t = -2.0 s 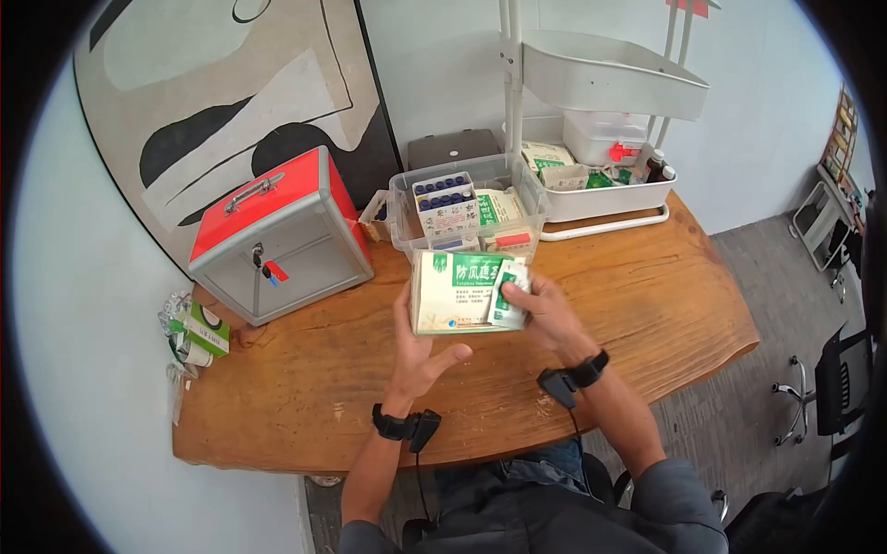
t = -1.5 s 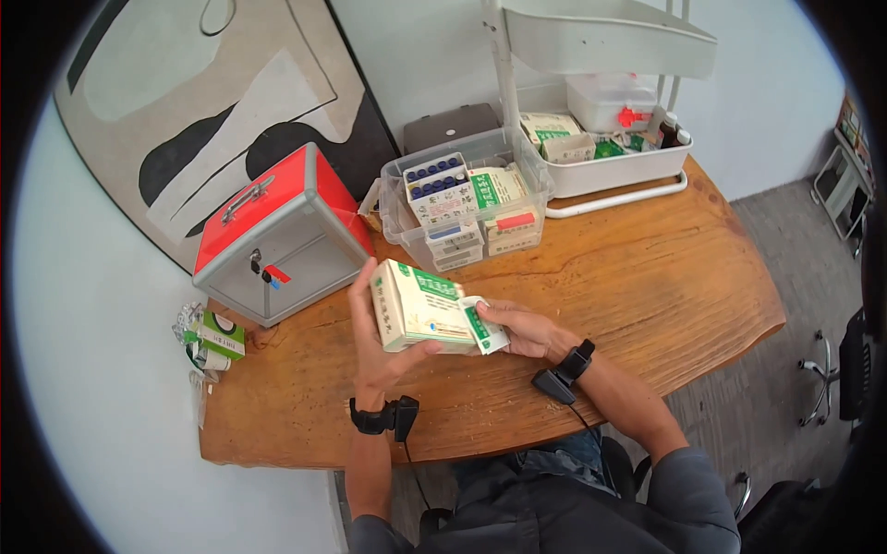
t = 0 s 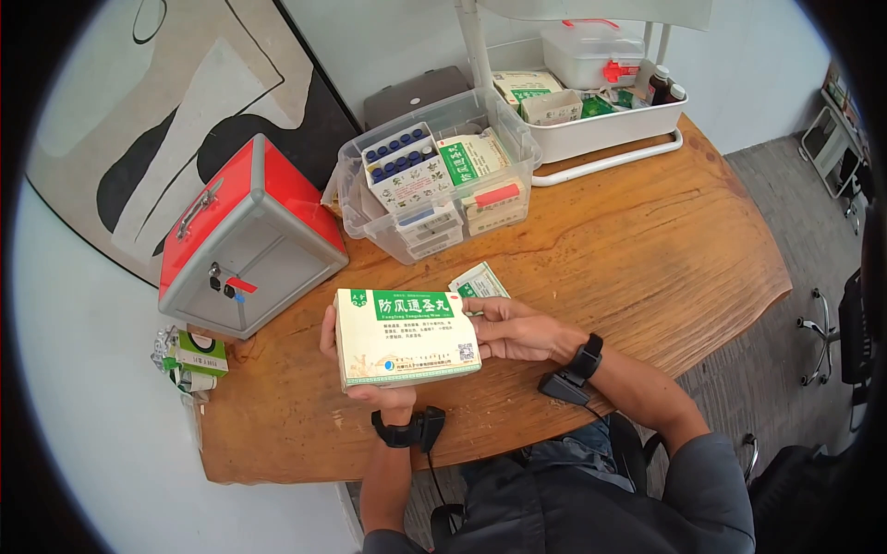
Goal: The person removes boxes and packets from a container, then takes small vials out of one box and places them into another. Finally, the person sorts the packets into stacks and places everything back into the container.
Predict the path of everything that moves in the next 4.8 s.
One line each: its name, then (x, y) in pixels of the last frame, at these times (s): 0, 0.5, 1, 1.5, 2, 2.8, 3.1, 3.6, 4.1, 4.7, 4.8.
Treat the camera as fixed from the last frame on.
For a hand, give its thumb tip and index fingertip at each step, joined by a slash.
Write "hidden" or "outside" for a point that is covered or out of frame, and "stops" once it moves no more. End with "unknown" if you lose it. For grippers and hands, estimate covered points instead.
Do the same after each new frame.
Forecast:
cream and green medicine box: (407, 335) (428, 323) (374, 320) (323, 328) (304, 334) (316, 328) (316, 331) (318, 329) (326, 328) stops
bunch of green and white packets: hidden hidden (465, 302) (459, 279) (459, 284) (437, 319) (436, 335) (428, 349) (444, 351) (444, 370) (441, 373)
left hand: (341, 401)/(330, 304) (385, 379)/(353, 297) (314, 375)/(305, 304) (265, 366)/(272, 316) (250, 384)/(255, 332) (266, 361)/(270, 318) (266, 360)/(271, 318) (268, 359)/(274, 316) stops
right hand: (468, 328)/(440, 313) (469, 320)/(449, 303) (474, 299)/(461, 289) (489, 265)/(484, 259) (499, 260)/(498, 257) (437, 353)/(420, 305) (436, 369)/(411, 332) (427, 399)/(388, 353) (421, 407)/(382, 361) (460, 378)/(456, 331) (466, 390)/(455, 347)

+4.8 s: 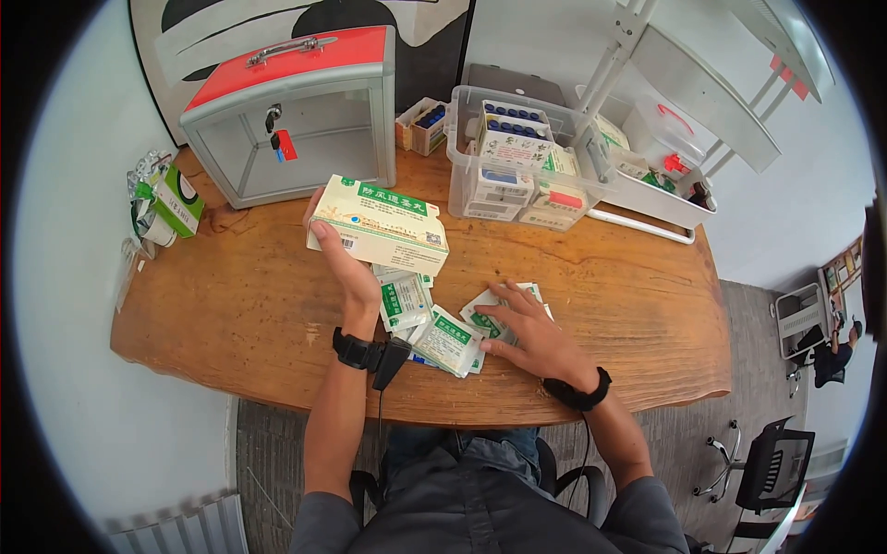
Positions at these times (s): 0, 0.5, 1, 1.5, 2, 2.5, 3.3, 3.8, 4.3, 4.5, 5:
cream and green medicine box: (384, 227) (408, 234) (487, 245) (501, 268) (510, 256) (536, 257) (633, 287) (625, 262) stops
bunch of green and white packets: (455, 325) (476, 339) stops
right hand: (482, 348)/(481, 306) (513, 331)/(514, 291) (538, 258)/(529, 260) (529, 291)/(516, 271) (541, 277)/(532, 272) (586, 266)/(582, 262) (666, 300)/(669, 293) (638, 296)/(639, 292) (599, 159)/(597, 149) (572, 162)/(571, 151) (551, 161)/(546, 146)

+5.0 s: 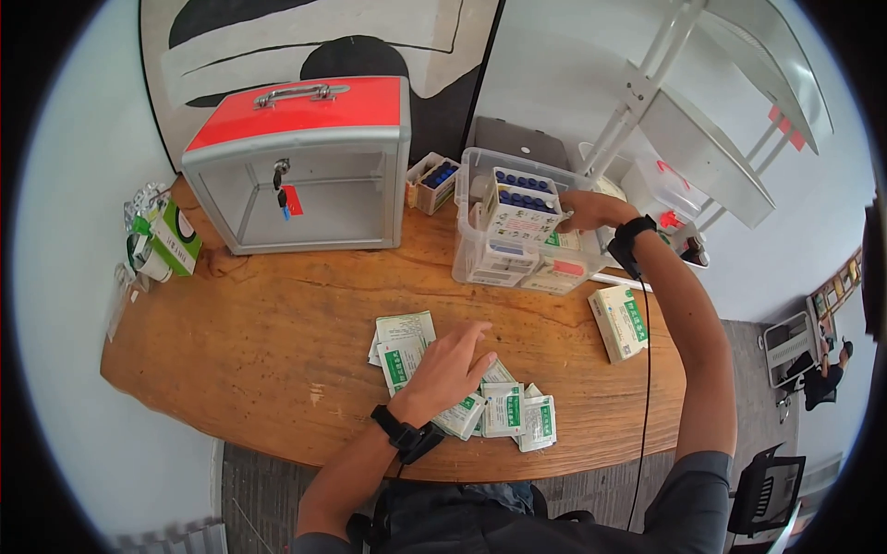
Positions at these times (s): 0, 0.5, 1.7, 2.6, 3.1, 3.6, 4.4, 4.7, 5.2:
medicine box with red tape: (565, 244) (572, 243) (520, 343) (511, 332) (498, 328) (505, 338) (479, 305) (486, 315) (448, 292)
left hand: (491, 355)/(484, 328) (491, 356)/(486, 330) (526, 399)/(478, 290) (517, 351)/(466, 277) (495, 346)/(452, 285) (524, 378)/(455, 293) (457, 321)/(424, 281) (461, 318)/(433, 283) (411, 300)/(394, 280)
right hand: (555, 228)/(550, 210) (554, 241)/(546, 218) (563, 325)/(545, 320) (555, 327)/(532, 319) (539, 342)/(527, 320) (540, 350)/(519, 320) (557, 322)/(539, 305) (551, 335)/(537, 310) (569, 313)/(555, 312)

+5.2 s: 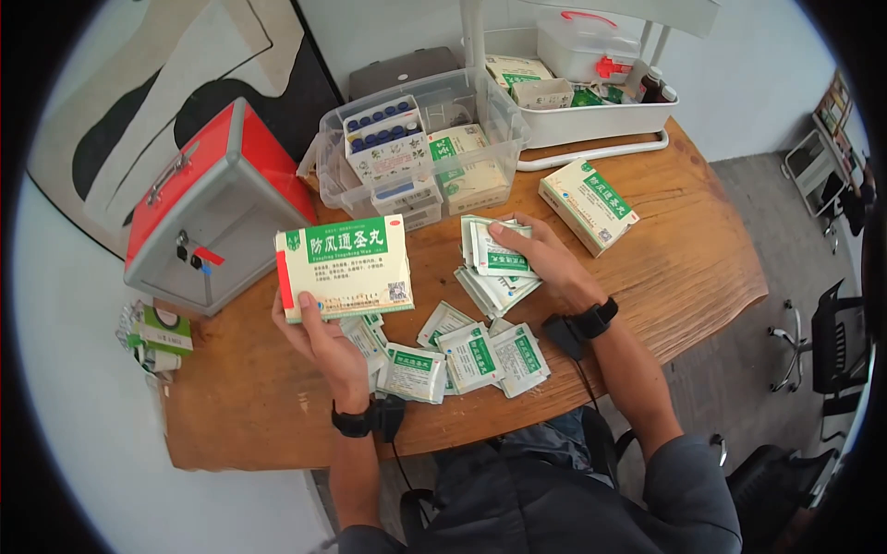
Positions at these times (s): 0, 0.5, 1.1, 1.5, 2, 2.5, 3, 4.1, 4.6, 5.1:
medicine box with red tape: (344, 267) (345, 265) (342, 267) (344, 269) (347, 267) (348, 267) (350, 268) (592, 195) (590, 195) (600, 190)
bunch of green and white packets: (498, 260) (559, 288) (574, 300) (564, 304) (565, 295) (567, 311) (568, 310) (577, 304) stops
left hand: (296, 297)/(289, 283) (300, 292)/(288, 281) (299, 293)/(288, 278) (300, 294)/(289, 279) (304, 293)/(294, 277) (305, 292)/(294, 277) (306, 293)/(295, 277) (414, 299)/(390, 264) (408, 294)/(390, 266) (399, 292)/(384, 266)
right hand: (492, 227)/(489, 229) (543, 284)/(557, 259) (563, 293)/(567, 255) (558, 356)/(535, 279) (560, 317)/(552, 271) (530, 356)/(515, 302) (542, 322)/(537, 287) (630, 187)/(623, 180) (595, 240)/(613, 204) (591, 233)/(618, 194)

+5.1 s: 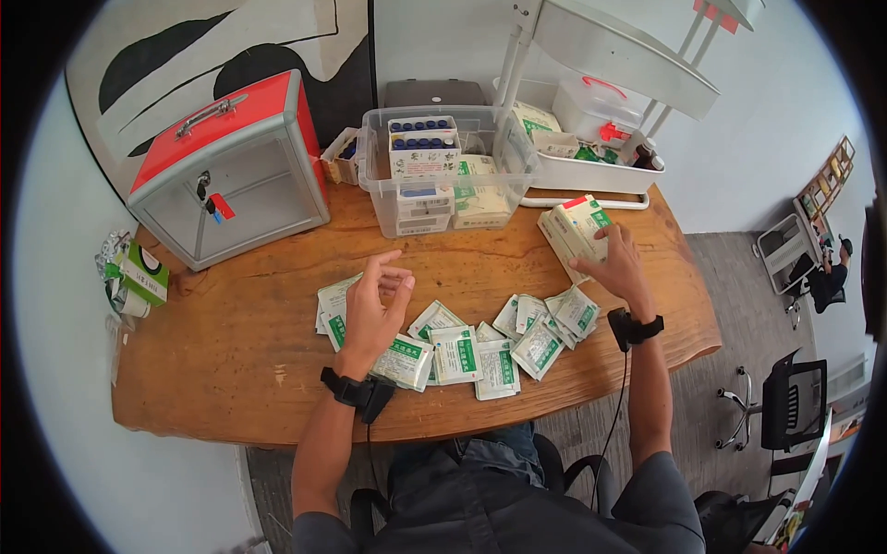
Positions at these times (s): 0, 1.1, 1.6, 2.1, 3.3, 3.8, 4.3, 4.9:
cream and green medicine box: (480, 190) (483, 189) (485, 188) (497, 135) (422, 255) (421, 267) (438, 278) (436, 277)
left hand: (410, 279)/(399, 254) (404, 278)/(397, 258) (406, 279)/(398, 260) (406, 277)/(399, 261) (406, 277)/(371, 225) (385, 272)/(361, 230) (416, 286)/(383, 233) (414, 280)/(381, 233)
right hand: (574, 264)/(601, 236) (470, 177)/(467, 168) (471, 172)/(458, 145) (508, 123)/(517, 107) (483, 254)/(473, 253) (467, 274)/(457, 252) (464, 294)/(452, 268) (468, 291)/(454, 275)

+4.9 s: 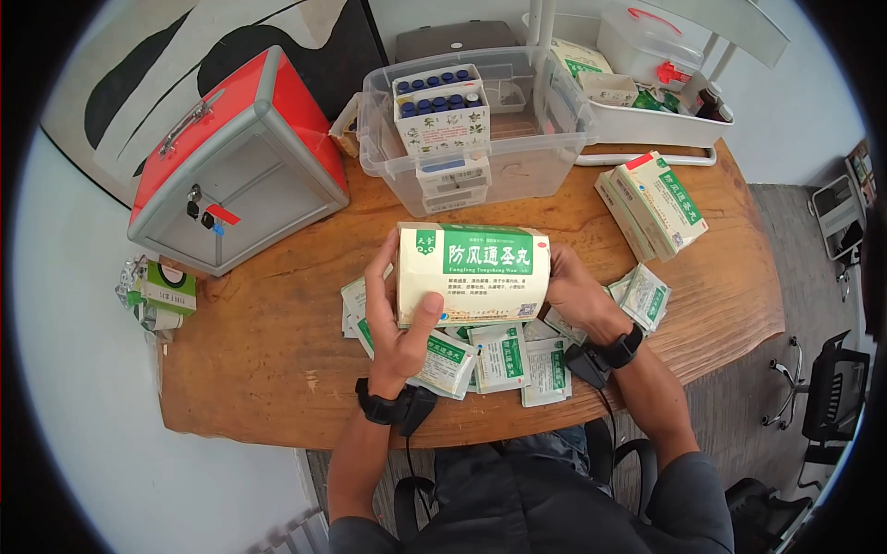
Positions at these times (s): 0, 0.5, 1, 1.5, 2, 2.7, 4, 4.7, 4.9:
cream and green medicine box: (471, 274) (421, 258) (414, 261) (412, 266) (296, 263) (271, 263) (279, 265) (315, 262) (324, 266)
bunch of green and white packets: hidden (517, 248) (517, 253) (519, 269) (484, 267) (361, 286) (364, 303) (591, 284) (604, 291)
left hand: (437, 293)/(394, 231) (375, 269)/(346, 230) (369, 269)/(344, 229) (364, 267)/(345, 228) (252, 283)/(247, 260) (234, 298)/(235, 281) (240, 295)/(238, 277) (270, 287)/(266, 264) (273, 287)/(269, 265)
right hand: (512, 286)/(495, 266) (525, 250)/(503, 235) (521, 258)/(512, 221) (512, 268)/(502, 229) (489, 248)/(485, 236) (371, 302)/(367, 239) (385, 330)/(385, 286) (597, 282)/(609, 266) (622, 288)/(623, 253)

